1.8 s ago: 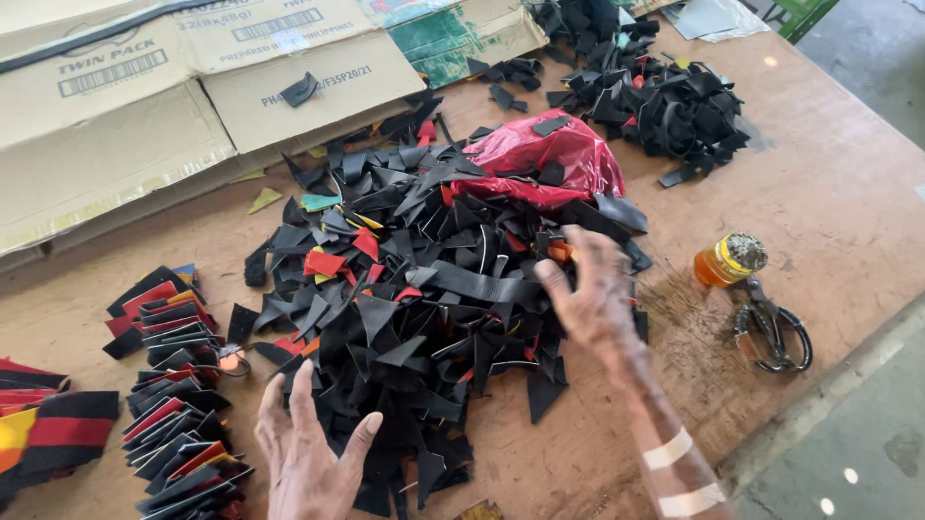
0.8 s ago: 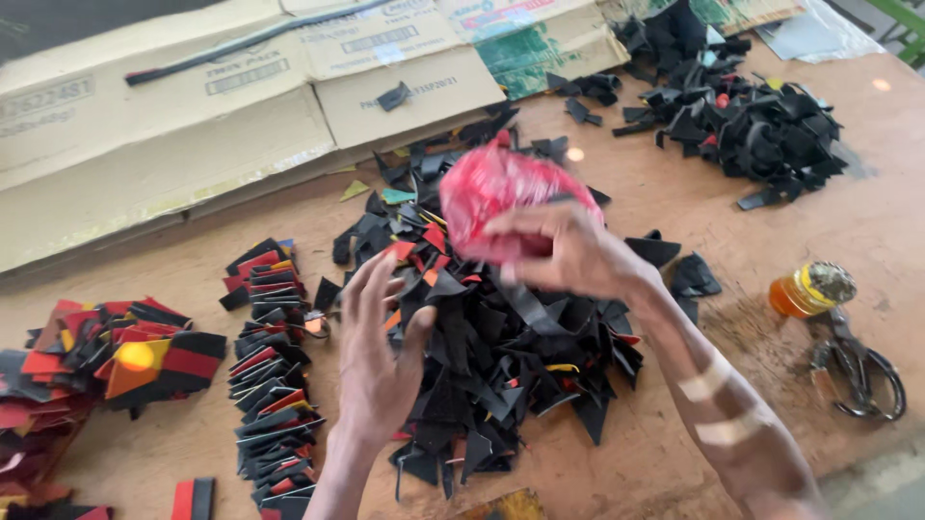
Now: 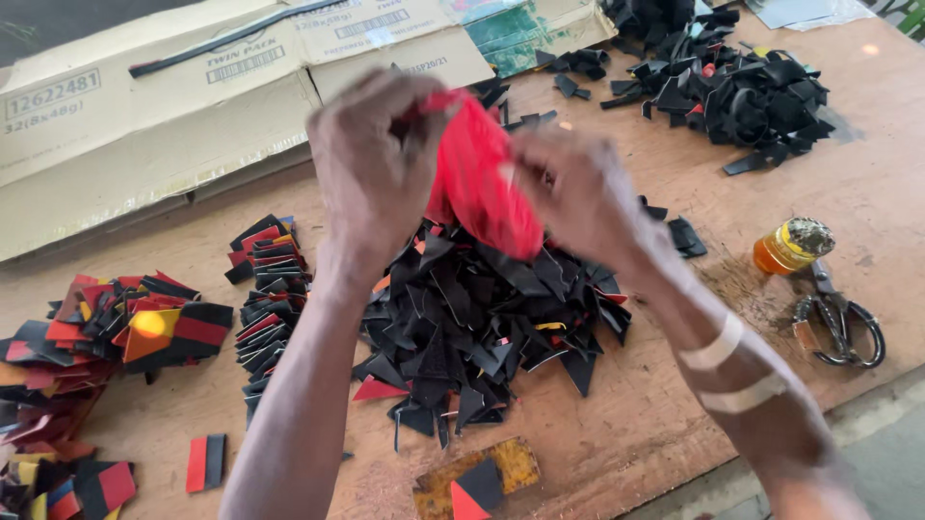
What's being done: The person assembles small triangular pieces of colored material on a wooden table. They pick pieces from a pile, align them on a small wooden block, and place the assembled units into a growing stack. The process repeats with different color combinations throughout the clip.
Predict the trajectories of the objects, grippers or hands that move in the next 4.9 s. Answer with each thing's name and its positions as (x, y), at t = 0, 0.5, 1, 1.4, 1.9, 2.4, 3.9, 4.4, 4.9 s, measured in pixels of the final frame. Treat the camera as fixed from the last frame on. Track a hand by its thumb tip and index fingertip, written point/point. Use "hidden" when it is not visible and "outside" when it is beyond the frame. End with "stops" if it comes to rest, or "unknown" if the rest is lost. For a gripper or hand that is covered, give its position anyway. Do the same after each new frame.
red plastic bag: (477, 173) (444, 147) (414, 123) (418, 143) (417, 126) (658, 135) stops

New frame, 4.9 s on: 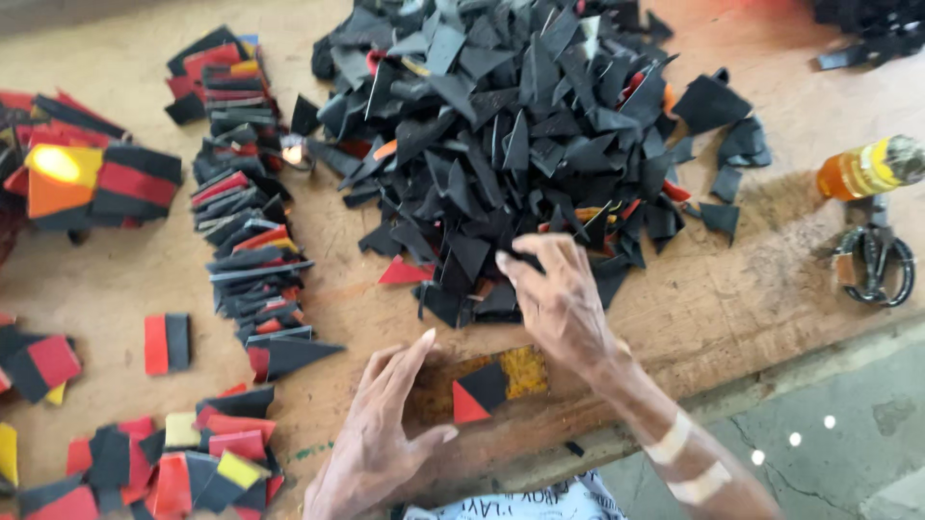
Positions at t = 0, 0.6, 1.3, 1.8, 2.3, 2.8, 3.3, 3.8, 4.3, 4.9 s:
large pile of black scraps: (499, 144) (517, 113) (528, 149) (525, 147) (552, 147) (558, 150) (560, 161) (554, 139) (547, 137) (552, 157)
left hand: (450, 436)/(426, 333) (447, 399)/(429, 333) (452, 405)/(431, 337) (452, 409)/(429, 337) (448, 409)/(426, 343) (467, 432)/(440, 345) (465, 436)/(458, 360) (475, 436)/(484, 389) (468, 426)/(473, 385) (453, 412)/(460, 349)
right hand: (510, 277)/(499, 258) (440, 172)/(423, 84) (678, 224)/(713, 149) (714, 153)/(728, 122) (502, 219)/(490, 174) (574, 270)/(563, 233) (556, 283)/(544, 240) (469, 135)/(477, 61) (545, 241)/(523, 197) (518, 400)/(503, 333)

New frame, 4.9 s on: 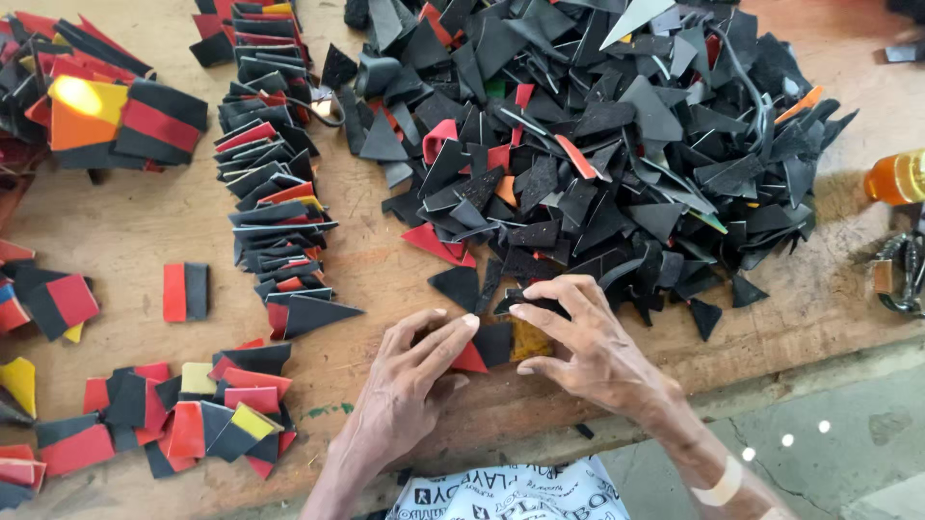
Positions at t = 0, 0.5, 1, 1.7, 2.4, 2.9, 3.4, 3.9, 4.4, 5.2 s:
patch of red triangle and black piece: (483, 348) (483, 348) (483, 348) (483, 348) (483, 348) (483, 348) (483, 348) (467, 375) stops
black angular scrap: hidden hidden hidden hidden hidden (651, 111) (633, 89) (476, 341) (481, 303) (461, 341)
left hand: (457, 385)/(469, 323) (453, 387)/(454, 314) (442, 377)/(447, 309) (448, 382)/(449, 322) (447, 371)/(446, 323) (440, 368)/(446, 316) (442, 392)/(440, 333) (455, 416)/(444, 369) (454, 417)/(450, 381) (439, 405)/(416, 377)
right hand: (523, 376)/(513, 310) (516, 371)/(510, 310) (517, 377)/(508, 320) (584, 285)/(587, 261) (670, 184)/(678, 155) (668, 116)/(672, 106) (671, 98)/(673, 99) (501, 331)/(503, 322) (492, 294)/(465, 282) (517, 298)/(502, 282)

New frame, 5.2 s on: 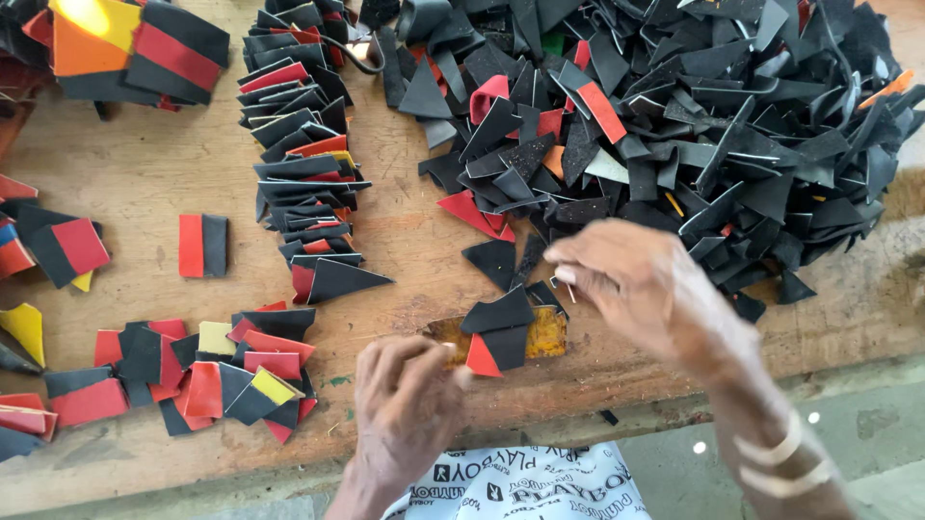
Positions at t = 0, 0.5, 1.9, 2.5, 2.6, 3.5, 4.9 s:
patch of red triangle and black piece: (496, 351) (494, 352) (384, 285) (317, 231) (341, 133) stops
black angular scrap: (497, 312) (487, 318) (372, 304) (309, 254) (346, 162) stops
row of stacked black and red patches: (301, 140) (301, 140) (301, 140) (301, 140) (301, 140) (282, 49) outside
large pile of black scraps: (650, 123) (650, 123) (650, 123) (650, 123) (650, 123) (657, 58) (667, 69)
left hand: (470, 376)/(448, 347) (508, 371)/(464, 340) (308, 324)/(230, 283) (260, 335)/(209, 301) (261, 338)/(205, 300) (311, 273)/(313, 152) (339, 155)/(340, 63)
right hand: (565, 272)/(548, 254) (510, 325)/(514, 293) (393, 314)/(396, 286) (326, 258)/(331, 213) (334, 264)/(342, 211) (398, 0)/outside (454, 11)/outside

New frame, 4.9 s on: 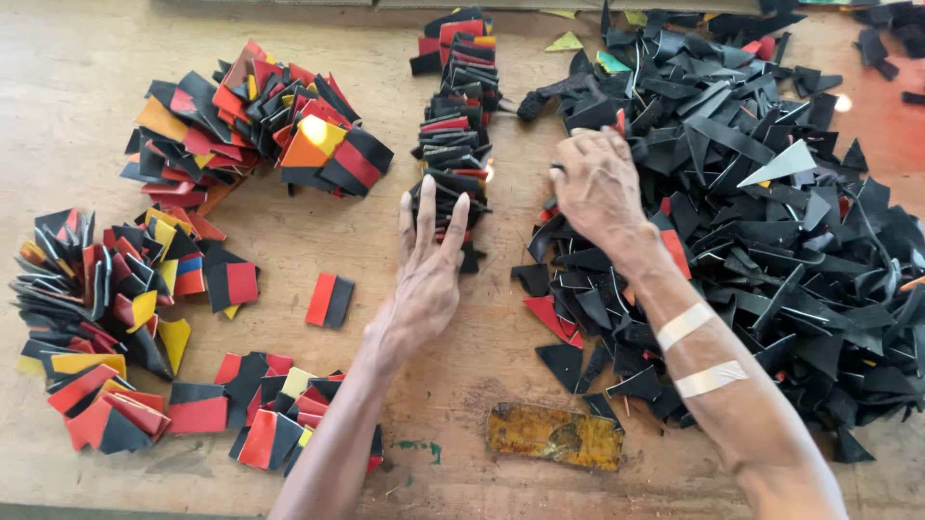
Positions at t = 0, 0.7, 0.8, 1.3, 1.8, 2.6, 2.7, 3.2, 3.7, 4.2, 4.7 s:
red and black striped rectangular patch: (330, 302) (334, 297) (343, 294) (543, 396) (559, 431) (566, 442) stops
row of stacked black and red patches: (455, 137) (461, 180) stops
large pile of black scraps: (723, 231) (722, 266) stops
left hand: (446, 259)/(466, 197) (339, 326)/(312, 301) (344, 320)/(324, 302) (521, 403)/(517, 364) (515, 459)/(522, 396) (520, 456)/(522, 396) (523, 458)/(526, 397) (528, 456)/(533, 394) stops
right hand: (552, 171)/(558, 159) (558, 318)/(556, 293) (554, 331)/(551, 304) (574, 391)/(569, 366) (570, 462)/(576, 408) (651, 400)/(647, 376) (683, 383)/(679, 359) (698, 300)/(734, 247) (643, 372)/(652, 317) (677, 248)/(695, 212) (684, 289)/(680, 269)

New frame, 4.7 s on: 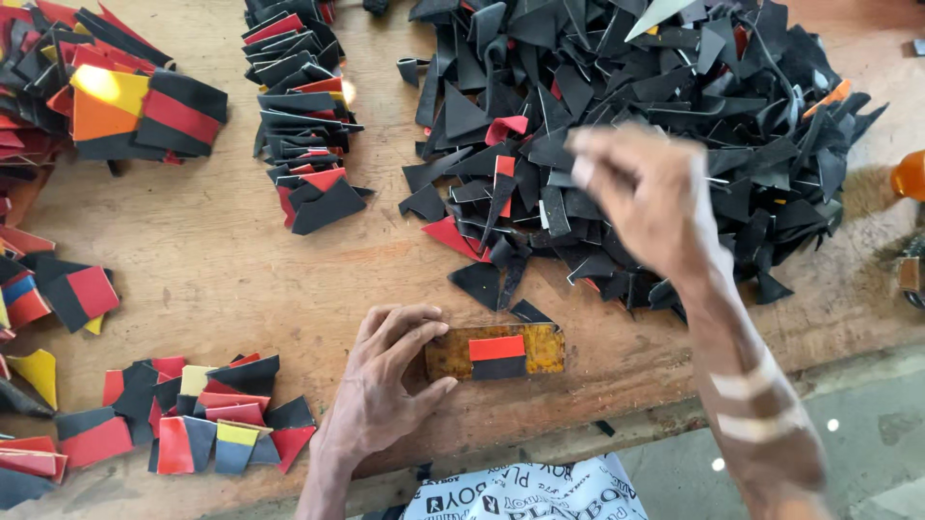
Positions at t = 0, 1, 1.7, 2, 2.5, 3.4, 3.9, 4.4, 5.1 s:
red and black striped rectangular patch: (497, 357) (497, 357) (494, 359) (493, 362) (497, 369) (310, 232) (319, 203) stops
small black strip scrap: (551, 149) (483, 321) (492, 329) (486, 332) (489, 325) (309, 244) (319, 219) stops
crimson and black two-triangle patch: (292, 432) (292, 432) (292, 432) (292, 432) (292, 432) (292, 432) (292, 432) (425, 339) (501, 377)
left hand: (449, 383)/(443, 326) (461, 346)/(468, 327) (473, 397)/(465, 363) (499, 383)/(453, 357) (479, 382)/(473, 371) (250, 228)/(249, 200) (138, 265)/(133, 256) (278, 299)/(285, 283) (456, 383)/(450, 307)
right hand: (573, 173)/(566, 150) (489, 323)/(478, 311) (497, 321)/(489, 306) (497, 335)/(491, 309) (504, 334)/(500, 314) (323, 250)/(320, 238) (258, 369)/(251, 343) (448, 323)/(450, 311) (530, 411)/(503, 315)

